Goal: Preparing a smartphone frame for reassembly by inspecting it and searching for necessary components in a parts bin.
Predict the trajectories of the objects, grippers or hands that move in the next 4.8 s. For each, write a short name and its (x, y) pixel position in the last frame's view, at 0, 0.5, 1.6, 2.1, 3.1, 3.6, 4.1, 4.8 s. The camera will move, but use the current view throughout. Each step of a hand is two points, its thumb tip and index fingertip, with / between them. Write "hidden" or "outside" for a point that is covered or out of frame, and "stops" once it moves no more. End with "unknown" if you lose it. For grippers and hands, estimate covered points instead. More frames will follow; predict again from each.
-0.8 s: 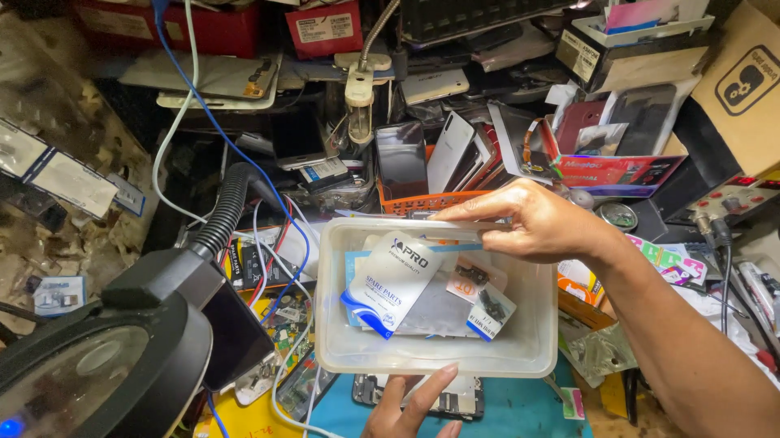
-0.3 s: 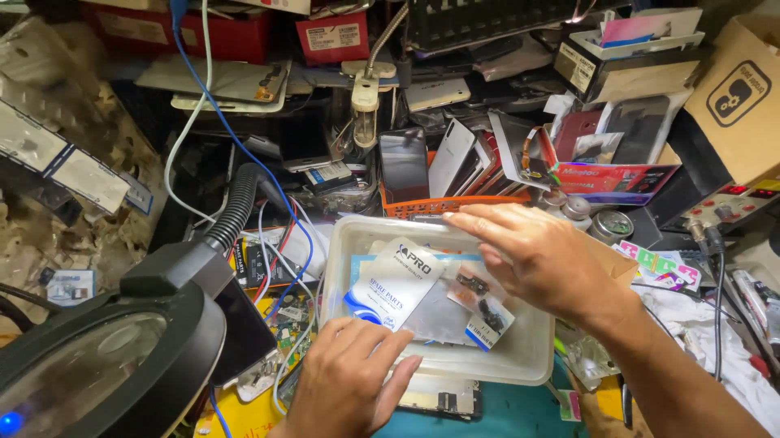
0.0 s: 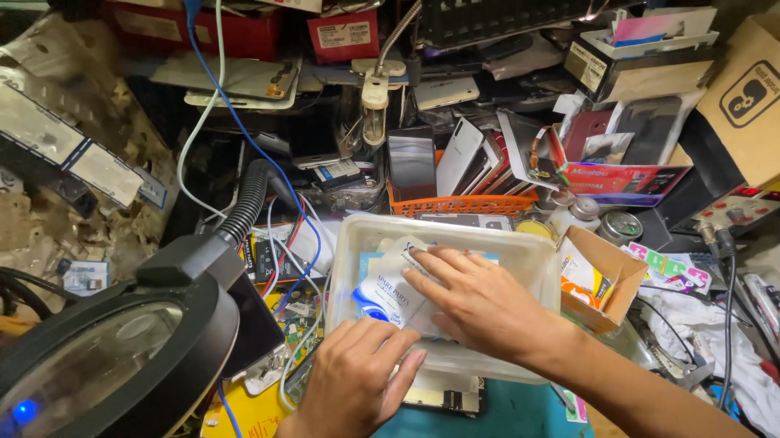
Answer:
white and blue APRO spare parts packet: (391, 288) (391, 288) (423, 287) (435, 247) (411, 250) hidden hidden hidden
grey ORIGINAL packet with yellow label: (427, 320) (427, 320) (427, 320) (427, 320) (447, 284) (376, 231) (362, 207) (399, 249)
blue-edged phone part packet: (368, 264) (368, 264) (368, 264) (368, 264) (368, 264) (418, 308) (423, 310) (435, 281)
left hand: (422, 353)/(415, 339) (411, 325)/(395, 259) (395, 272)/(403, 262) (402, 273)/(411, 258) (432, 275)/(439, 263) (365, 241)/(382, 238) (350, 217)/(365, 218) (421, 279)/(434, 269)
right hand: (440, 306)/(410, 272) (436, 296)/(403, 272) (469, 304)/(448, 263) (461, 322)/(448, 268) (490, 282)/(468, 271) (464, 327)/(454, 274) (477, 306)/(473, 307) (473, 288)/(471, 290)

